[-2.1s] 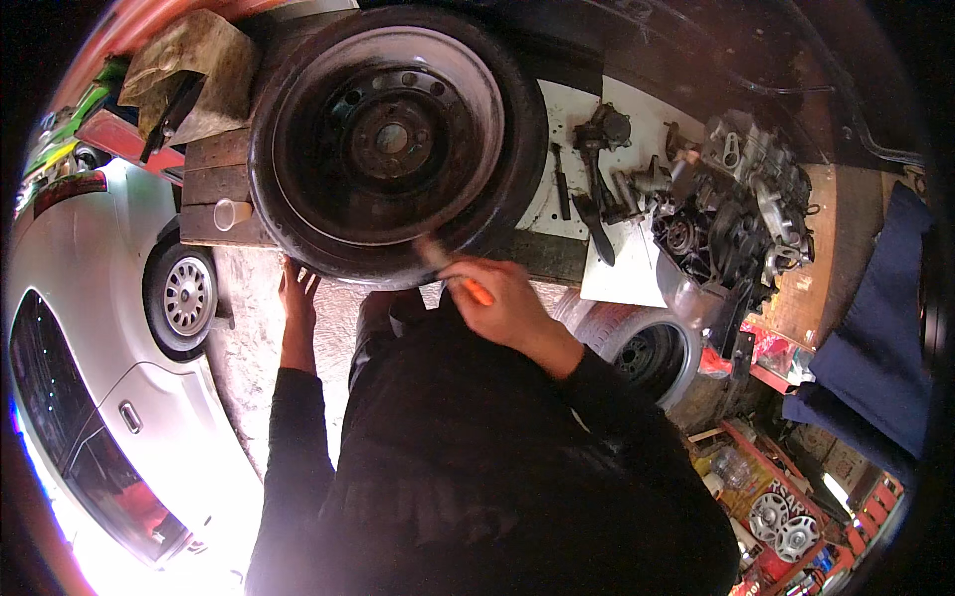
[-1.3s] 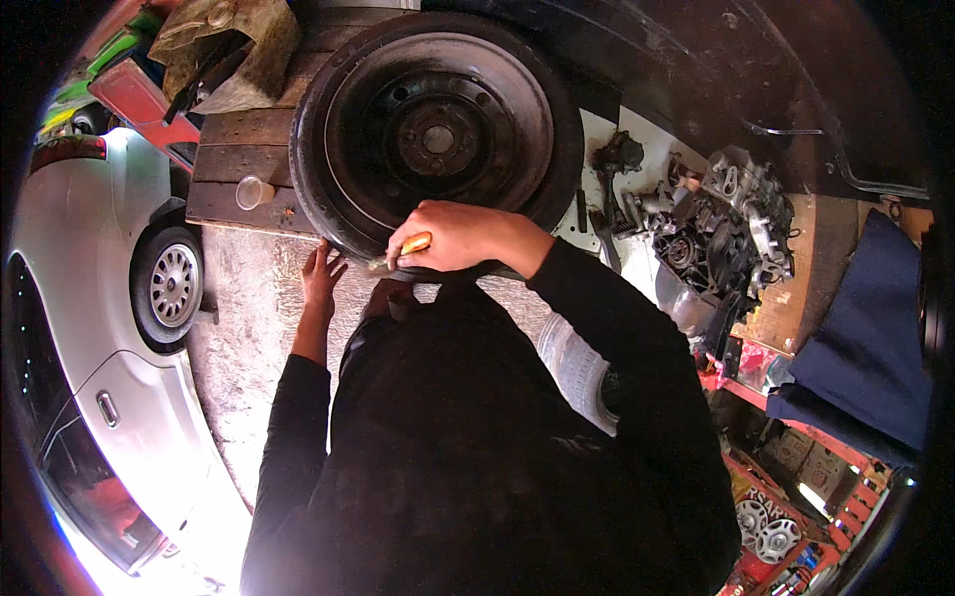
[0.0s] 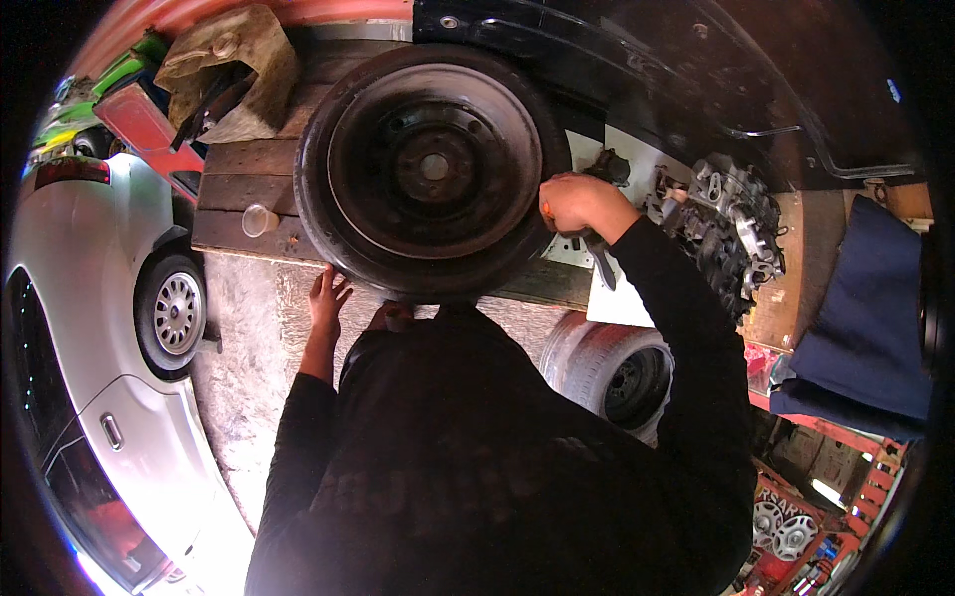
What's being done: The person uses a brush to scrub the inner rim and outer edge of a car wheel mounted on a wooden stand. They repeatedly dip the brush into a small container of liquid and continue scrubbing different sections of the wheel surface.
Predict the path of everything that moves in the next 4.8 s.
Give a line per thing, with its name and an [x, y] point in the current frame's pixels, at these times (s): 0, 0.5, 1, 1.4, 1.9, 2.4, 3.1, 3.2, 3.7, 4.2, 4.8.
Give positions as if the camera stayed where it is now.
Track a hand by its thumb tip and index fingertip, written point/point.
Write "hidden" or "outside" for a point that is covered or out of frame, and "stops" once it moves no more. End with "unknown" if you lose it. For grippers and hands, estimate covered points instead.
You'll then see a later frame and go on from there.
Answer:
orange-handled paintbrush: [549, 222] [541, 226] [422, 254] [421, 251] [367, 227] [387, 235] [572, 182] [575, 147] [579, 178] [585, 159] [570, 106]
right hand: [549, 232]/[545, 229] [548, 239]/[536, 236] [421, 266]/[410, 264] [426, 253]/[416, 253] [357, 216]/[351, 219] [396, 239]/[381, 236] [570, 178]/[570, 178] [573, 146]/[573, 144] [574, 165]/[577, 172] [585, 143]/[587, 147] [568, 105]/[564, 104]

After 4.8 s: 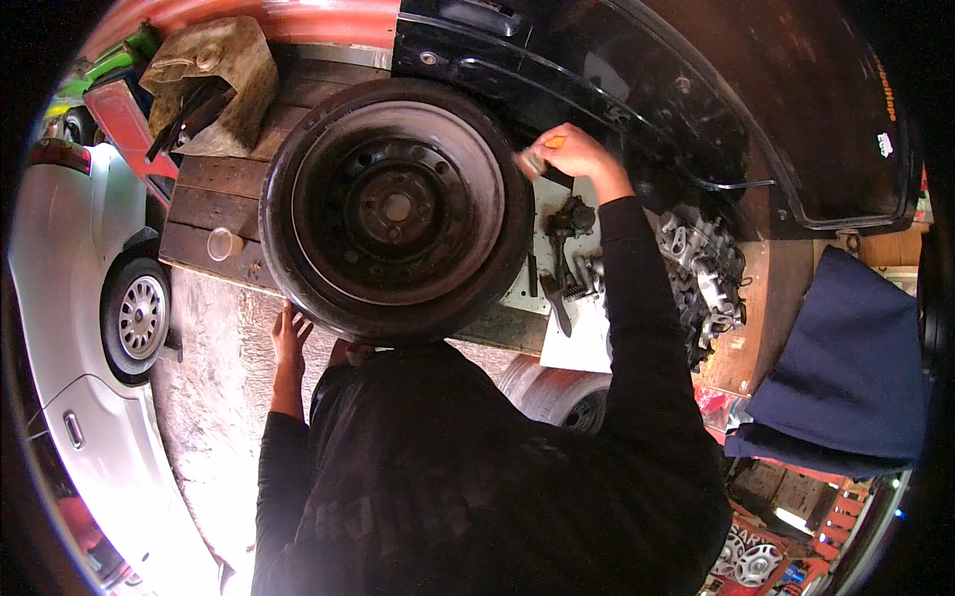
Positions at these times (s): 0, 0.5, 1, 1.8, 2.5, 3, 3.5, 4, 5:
orange-handled paintbrush: [539, 153] [506, 108] [532, 126] [422, 254] [364, 276] [358, 320] [366, 310] [367, 295] [378, 261]
small clear plastic cup: [224, 244] [224, 244] [224, 244] [225, 246] [258, 293] [306, 309] [322, 303] [306, 308] [231, 266]
left hand: [284, 303]/[295, 302] [295, 315]/[303, 312] [299, 314]/[305, 311] [242, 253]/[206, 233] [299, 302]/[237, 265] [343, 322]/[286, 272] [353, 321]/[301, 266] [345, 321]/[290, 266] [253, 271]/[215, 240]
right hand: [537, 152]/[533, 150] [503, 106]/[502, 101] [524, 118]/[523, 116] [451, 254]/[443, 249] [404, 283]/[391, 279] [369, 339]/[362, 327] [375, 329]/[366, 314] [384, 303]/[382, 289] [388, 257]/[384, 254]

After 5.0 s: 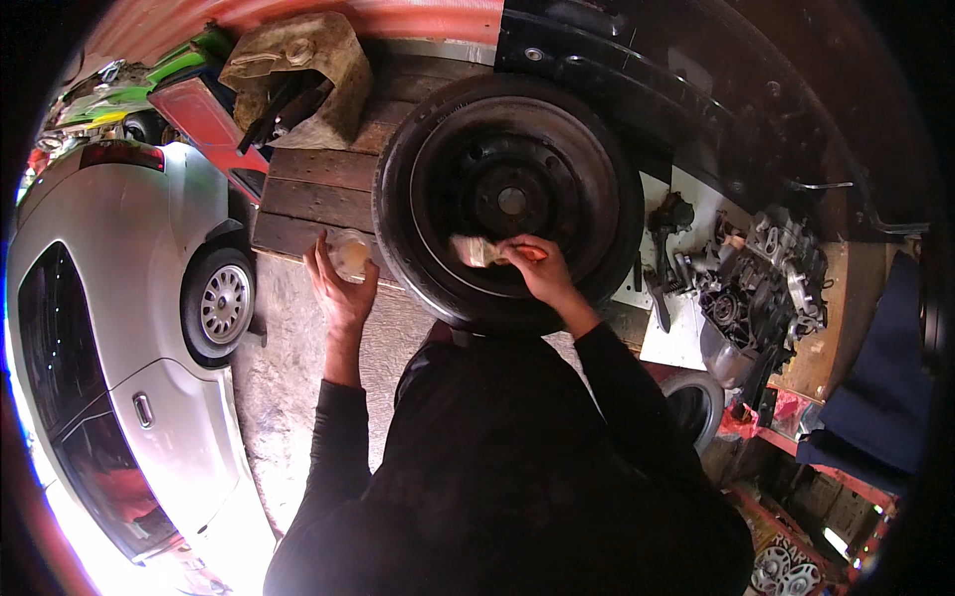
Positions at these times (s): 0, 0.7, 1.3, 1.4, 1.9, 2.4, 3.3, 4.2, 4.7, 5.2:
orange-handled paintbrush: [497, 253] [542, 252] [536, 265] [522, 258] [499, 247] [513, 242] [556, 252] [470, 214] [482, 229] [484, 234]
small clear plastic cup: [349, 256] [343, 235] [347, 218] stops
left hand: [366, 262]/[325, 231] [356, 241]/[325, 222] [362, 224]/[334, 204] [362, 222]/[337, 201] [370, 220]/[339, 194] [385, 259]/[370, 244] [405, 307]/[384, 293] [410, 308]/[388, 285] stops
right hand: [507, 250]/[502, 246] [540, 243]/[544, 242] [542, 256]/[550, 260] [529, 249]/[532, 255] [505, 242]/[505, 244] [524, 233]/[516, 235] [559, 237]/[554, 241] [469, 200]/[466, 207] [476, 212]/[473, 218] [490, 220]/[483, 223]

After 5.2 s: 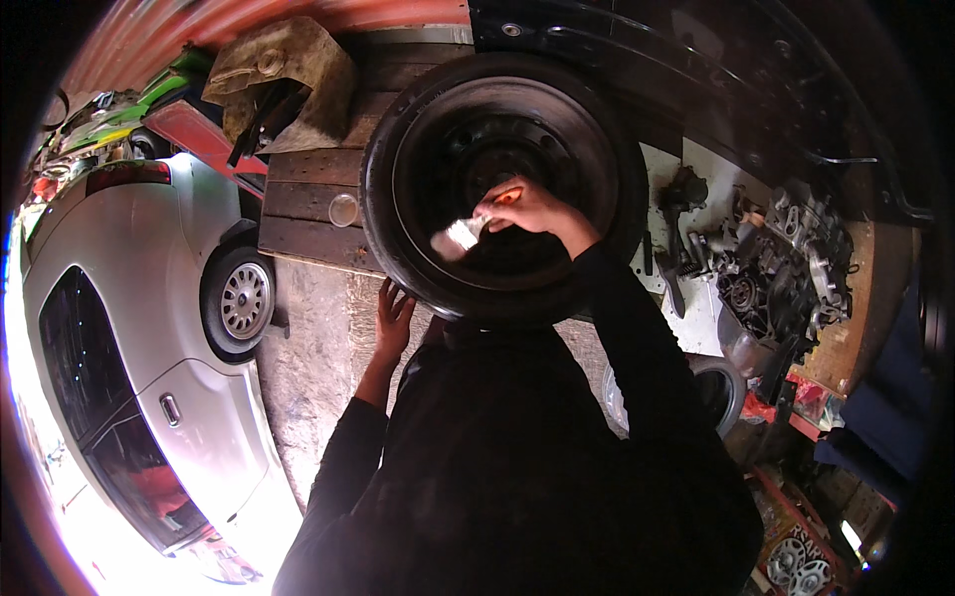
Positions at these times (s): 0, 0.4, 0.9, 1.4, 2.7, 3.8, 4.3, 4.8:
orange-handled paintbrush: [475, 225] [463, 220] [484, 245] [430, 205] [436, 186] [515, 110] [524, 106] [446, 146]
right hand: [478, 210]/[473, 213] [467, 212]/[462, 214] [485, 238]/[484, 237] [429, 201]/[425, 198] [437, 178]/[435, 181] [514, 113]/[515, 106] [534, 101]/[529, 99] [455, 139]/[449, 136]

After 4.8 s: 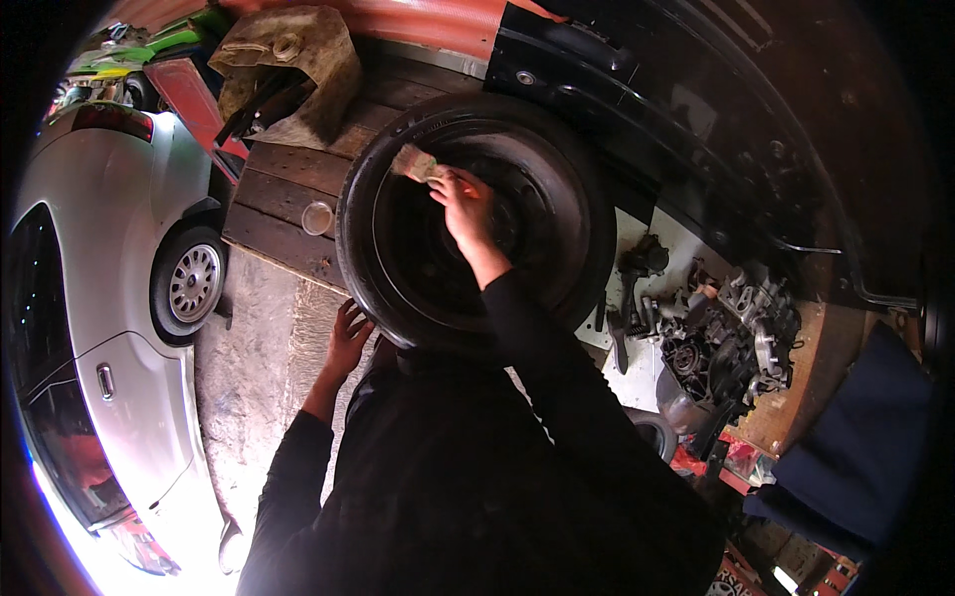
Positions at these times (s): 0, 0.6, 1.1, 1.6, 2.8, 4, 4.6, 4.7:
orange-handled paintbrush: [434, 176] [427, 198] [422, 218] [542, 181] [501, 286] [499, 287] [549, 277] [555, 270]
right hand: [445, 172]/[439, 167] [441, 189]/[434, 185] [428, 220]/[424, 214] [540, 193]/[533, 175] [501, 279]/[501, 277] [505, 288]/[500, 279] [541, 283]/[539, 276] [550, 275]/[550, 267]

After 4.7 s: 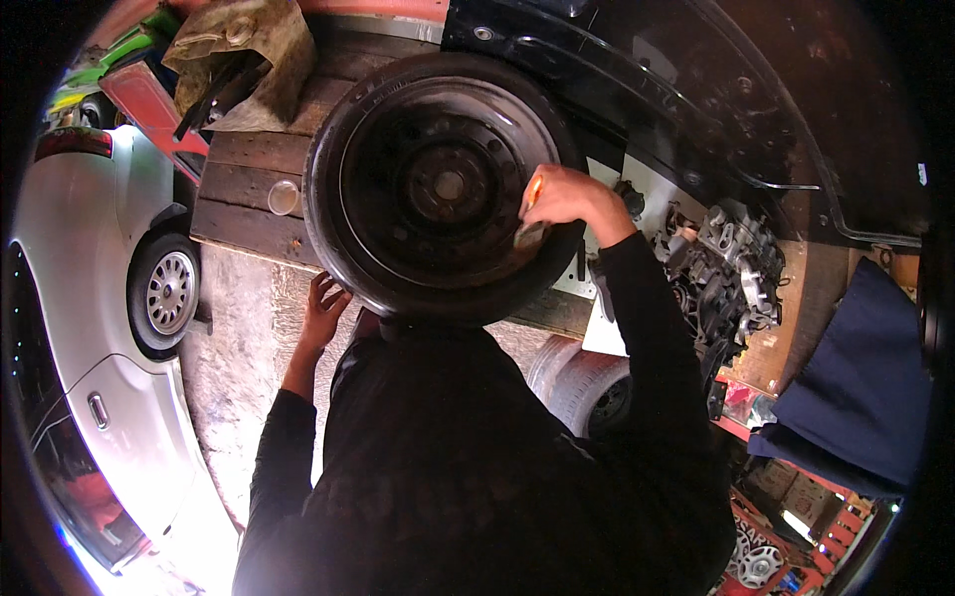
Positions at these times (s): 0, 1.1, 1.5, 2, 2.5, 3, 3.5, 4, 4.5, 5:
orange-handled paintbrush: [530, 213] [531, 176] [540, 148] [560, 133] [562, 132] [559, 124] [547, 99] [515, 81] [503, 110] [528, 138]
right hand: [526, 218]/[525, 211] [529, 183]/[531, 177] [534, 160]/[537, 153] [547, 136]/[554, 134] [550, 136]/[557, 133] [546, 130]/[554, 123] [534, 104]/[543, 98] [506, 87]/[512, 81] [501, 115]/[503, 105] [515, 140]/[515, 132]

